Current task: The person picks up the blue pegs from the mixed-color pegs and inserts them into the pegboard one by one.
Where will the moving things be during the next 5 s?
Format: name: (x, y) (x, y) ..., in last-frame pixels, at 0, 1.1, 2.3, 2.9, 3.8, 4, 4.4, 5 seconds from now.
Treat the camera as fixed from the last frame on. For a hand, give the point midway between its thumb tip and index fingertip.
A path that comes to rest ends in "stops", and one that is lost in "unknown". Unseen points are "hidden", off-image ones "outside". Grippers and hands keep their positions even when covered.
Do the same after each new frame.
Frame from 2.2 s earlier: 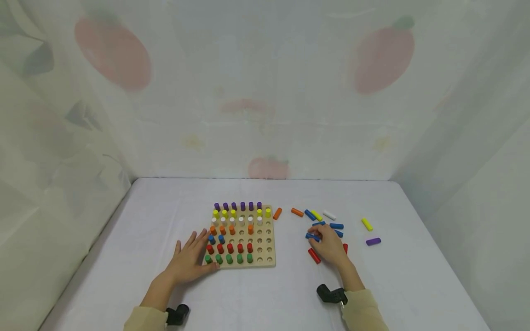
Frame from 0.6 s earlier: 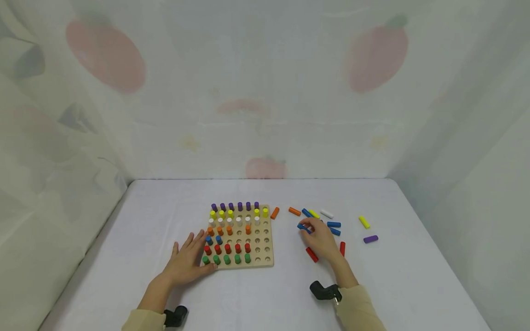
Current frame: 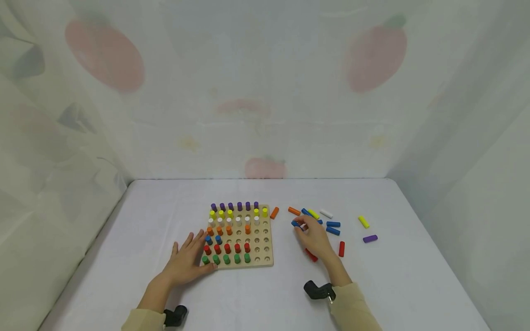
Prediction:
blue peg: (297, 225) (283, 223) (262, 226) (247, 230) (233, 230) (231, 232) (229, 235) (228, 237)
right hand: (289, 226) (274, 224) (253, 228) (238, 231) (224, 232) (222, 234) (220, 237) (219, 238)

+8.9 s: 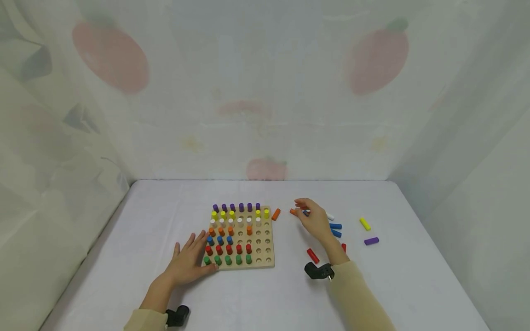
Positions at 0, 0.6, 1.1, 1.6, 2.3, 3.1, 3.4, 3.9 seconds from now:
right hand: (290, 206) (301, 206) (301, 211) (301, 215) (298, 215) stops

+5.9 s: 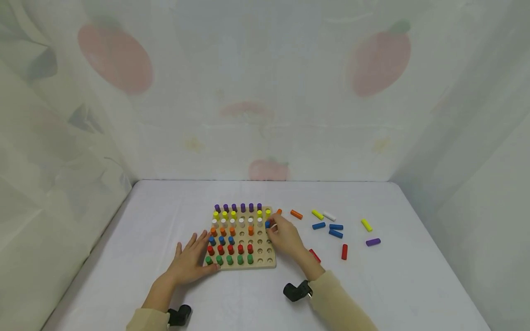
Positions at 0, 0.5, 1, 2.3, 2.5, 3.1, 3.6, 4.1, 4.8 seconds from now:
blue peg: (268, 224) (257, 228) (250, 232) (241, 237) stops
right hand: (261, 227) (249, 231) (241, 233) (233, 240) stops

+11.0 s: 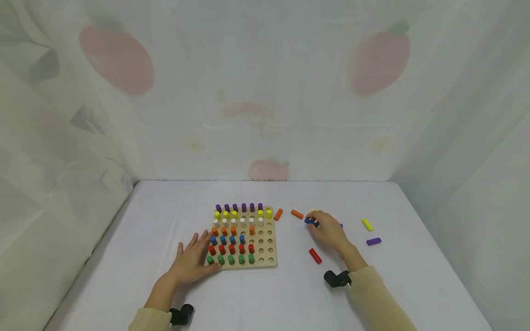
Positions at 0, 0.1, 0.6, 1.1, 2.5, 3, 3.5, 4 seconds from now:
blue peg: (311, 222) (309, 222) (298, 223) (286, 221) (265, 227) (259, 229) (254, 234) (253, 236)
right hand: (302, 223) (300, 223) (290, 225) (279, 223) (257, 230) (252, 232) (247, 236) (245, 238)

